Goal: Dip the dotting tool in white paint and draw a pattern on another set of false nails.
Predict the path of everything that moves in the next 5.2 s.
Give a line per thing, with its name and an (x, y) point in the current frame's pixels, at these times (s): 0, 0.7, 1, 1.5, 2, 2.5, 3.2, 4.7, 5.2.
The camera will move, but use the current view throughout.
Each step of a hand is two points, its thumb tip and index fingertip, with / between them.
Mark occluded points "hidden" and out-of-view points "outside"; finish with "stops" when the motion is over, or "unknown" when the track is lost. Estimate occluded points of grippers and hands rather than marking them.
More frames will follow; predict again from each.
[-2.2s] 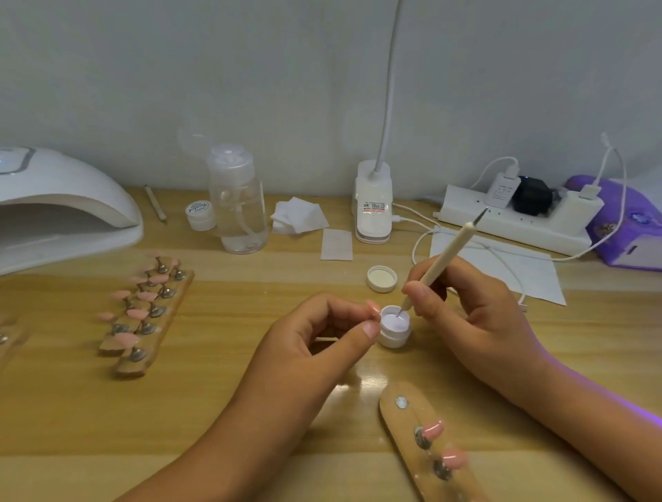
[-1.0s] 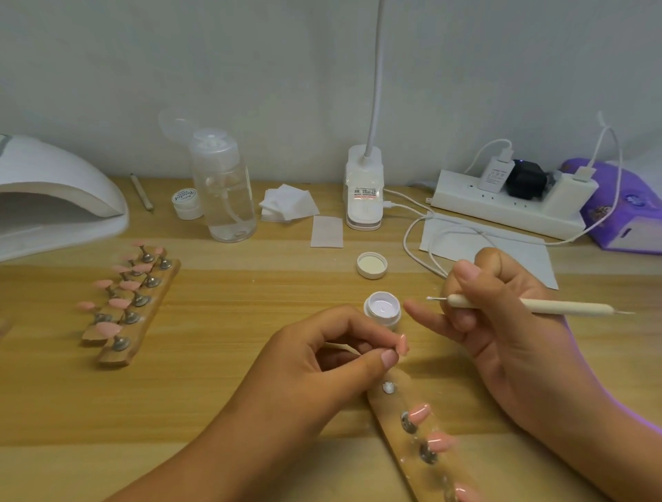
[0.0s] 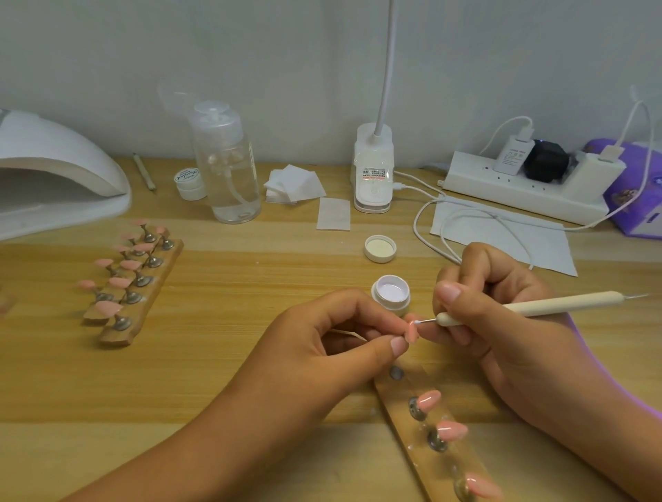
cream dotting tool: (531, 308) (529, 308) (529, 309) (528, 309) (528, 309) (552, 204) (434, 237) (533, 313) (532, 313)
left hand: (412, 353)/(418, 344) (413, 350)/(420, 345) (412, 350)/(422, 344) (411, 351)/(421, 345) (412, 352)/(421, 345) (410, 343)/(417, 337) (415, 342)/(417, 339) (416, 360)/(408, 353) (422, 358)/(416, 349)
right hand: (440, 295)/(475, 316) (440, 295)/(477, 314) (442, 296)/(476, 315) (440, 295)/(475, 316) (436, 298)/(478, 314) (498, 224)/(448, 206) (392, 261)/(389, 267) (437, 306)/(480, 318) (443, 304)/(477, 318)

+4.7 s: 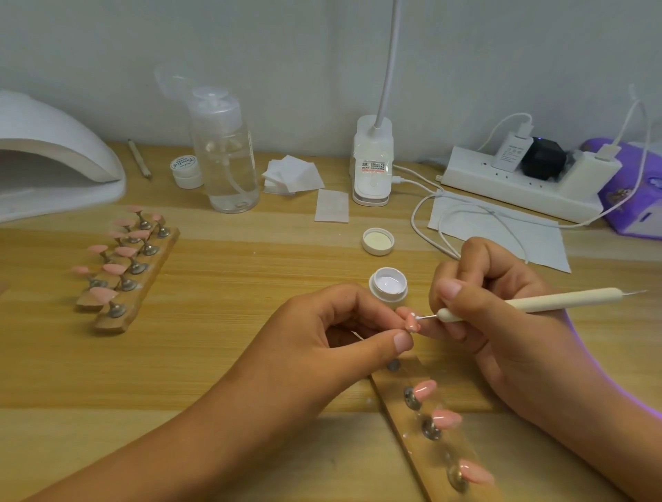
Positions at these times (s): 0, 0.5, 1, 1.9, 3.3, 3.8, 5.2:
cream dotting tool: (531, 304) (529, 305) (528, 306) (529, 303) (440, 225) (432, 226) (525, 298)
pink false nail on metal stand: (412, 323) (412, 324) (411, 324) (411, 325) (351, 251) (354, 253) (406, 314)
left hand: (413, 349)/(406, 343) (419, 349)/(413, 339) (418, 346)/(411, 339) (414, 349)/(409, 344) (358, 266)/(358, 258) (359, 273)/(366, 260) (407, 333)/(408, 327)
right hand: (436, 297)/(478, 309) (442, 295)/(475, 310) (441, 296)/(476, 309) (448, 294)/(481, 309) (387, 248)/(389, 258) (389, 254)/(382, 260) (451, 280)/(490, 300)

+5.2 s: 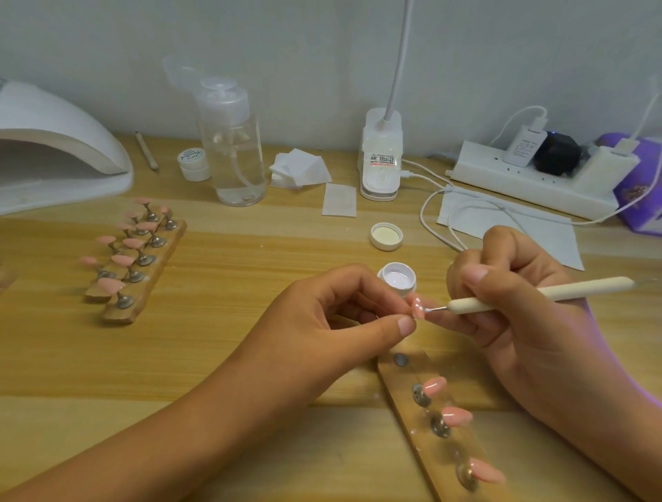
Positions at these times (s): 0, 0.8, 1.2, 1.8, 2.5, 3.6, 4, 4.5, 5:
cream dotting tool: (541, 295) (539, 296) (538, 297) (539, 296) (543, 271) (558, 239) (502, 197) (449, 224) (470, 215)
pink false nail on metal stand: (417, 309) (416, 309) (416, 309) (417, 308) (407, 340) (440, 344) stops
pink false nail on metal stand: (429, 389) (429, 389) (429, 389) (429, 389) (429, 389) (455, 386) (457, 384) (430, 324) (376, 258)
left hand: (417, 329)/(419, 323) (417, 330)/(419, 322) (417, 331)/(418, 322) (415, 332)/(418, 324) (407, 350)/(407, 346) (462, 404)/(466, 381) (487, 404)/(454, 394) (451, 357)/(424, 355) (395, 285)/(389, 259)
right hand: (463, 275)/(504, 296) (455, 285)/(499, 298) (462, 278)/(501, 298) (446, 285)/(498, 299) (482, 236)/(521, 271) (482, 233)/(470, 215) (454, 207)/(426, 221) (412, 238)/(398, 253) (429, 227)/(410, 237)

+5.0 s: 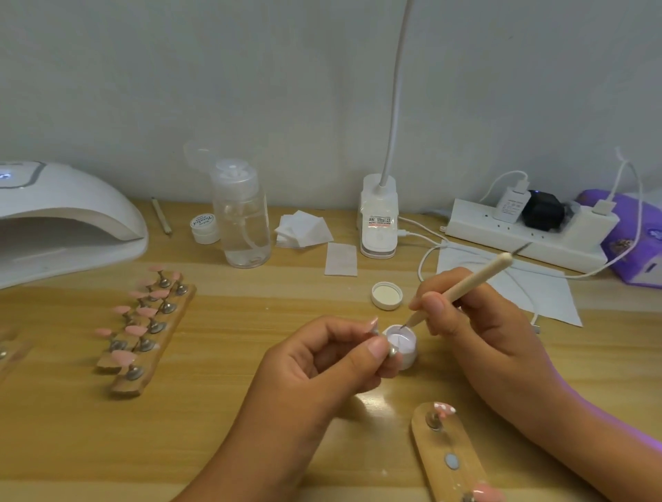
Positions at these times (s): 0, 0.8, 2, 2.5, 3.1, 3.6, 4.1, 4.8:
cream dotting tool: (462, 287) (563, 364) (576, 386) (571, 383) (565, 379) stops
pink false nail on metal stand: (376, 333) (442, 386) (444, 395) (445, 400) (445, 402) stops
left hand: (396, 362)/(389, 333) (447, 417)/(448, 391) (447, 418)/(451, 407) (440, 418)/(451, 412) (445, 418)/(454, 416) (443, 419)/(453, 415) (444, 420)/(453, 417) (449, 424)/(454, 415)
right hand: (426, 299)/(408, 306) (494, 342)/(521, 362) (488, 356)/(519, 379) (484, 358)/(519, 378) (485, 358)/(517, 381) (481, 361)/(515, 381) stops

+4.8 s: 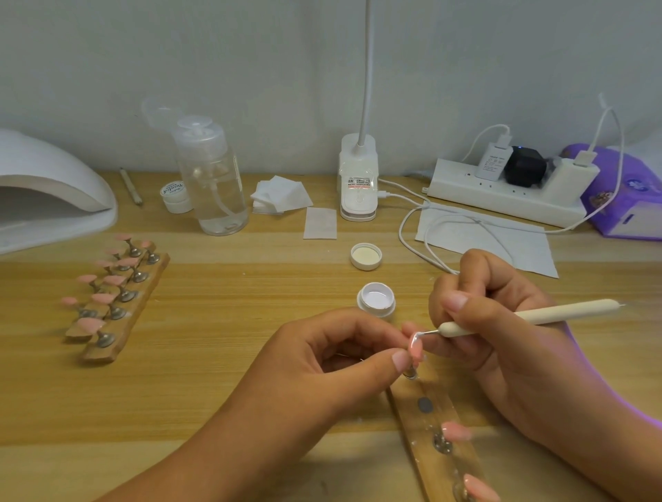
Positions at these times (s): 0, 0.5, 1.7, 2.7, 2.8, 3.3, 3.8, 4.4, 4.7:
cream dotting tool: (529, 317) (532, 273) (412, 242) (539, 308) (540, 311) (535, 317) stops
pink false nail on metal stand: (416, 348) (414, 343) (353, 286) (405, 330) stops
left hand: (418, 367)/(423, 359) (409, 360)/(421, 351) (357, 302)/(370, 292) (404, 352)/(410, 344) (410, 352)/(409, 345) (405, 356)/(410, 347) stops
right hand: (449, 307)/(483, 323) (494, 219)/(472, 258) (379, 265)/(367, 271) (461, 295)/(473, 312) (445, 302)/(478, 315) (443, 308)/(478, 319) (445, 297)/(472, 314) (437, 308)/(474, 318) (437, 306)/(468, 318)

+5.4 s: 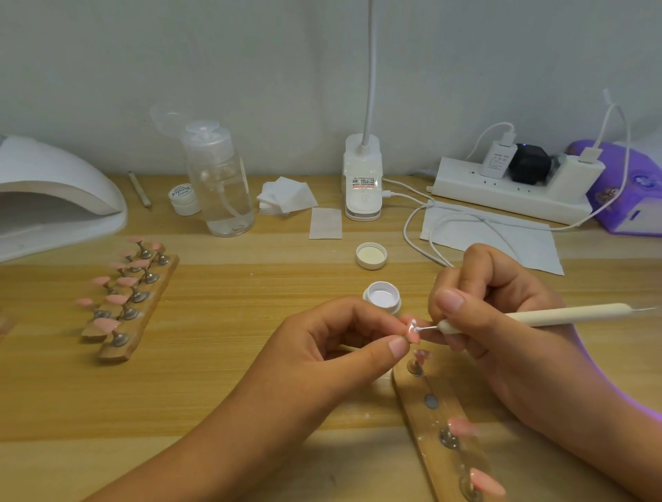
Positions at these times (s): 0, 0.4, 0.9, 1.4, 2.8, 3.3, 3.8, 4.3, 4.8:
cream dotting tool: (536, 318) (546, 304) (479, 221) (435, 257) (516, 302) (513, 306) stops
pink false nail on metal stand: (413, 331) (413, 332) (363, 288) (359, 286) (405, 325) stops
left hand: (409, 353)/(416, 346) (416, 352)/(421, 344) (365, 302)/(381, 293) (363, 298)/(377, 289) (413, 352)/(413, 341) (412, 351)/(409, 343) stops
right hand: (448, 301)/(475, 317) (477, 275)/(481, 298) (417, 231)/(402, 232) (387, 282)/(386, 288) (450, 283)/(484, 306) (445, 291)/(481, 310) stops

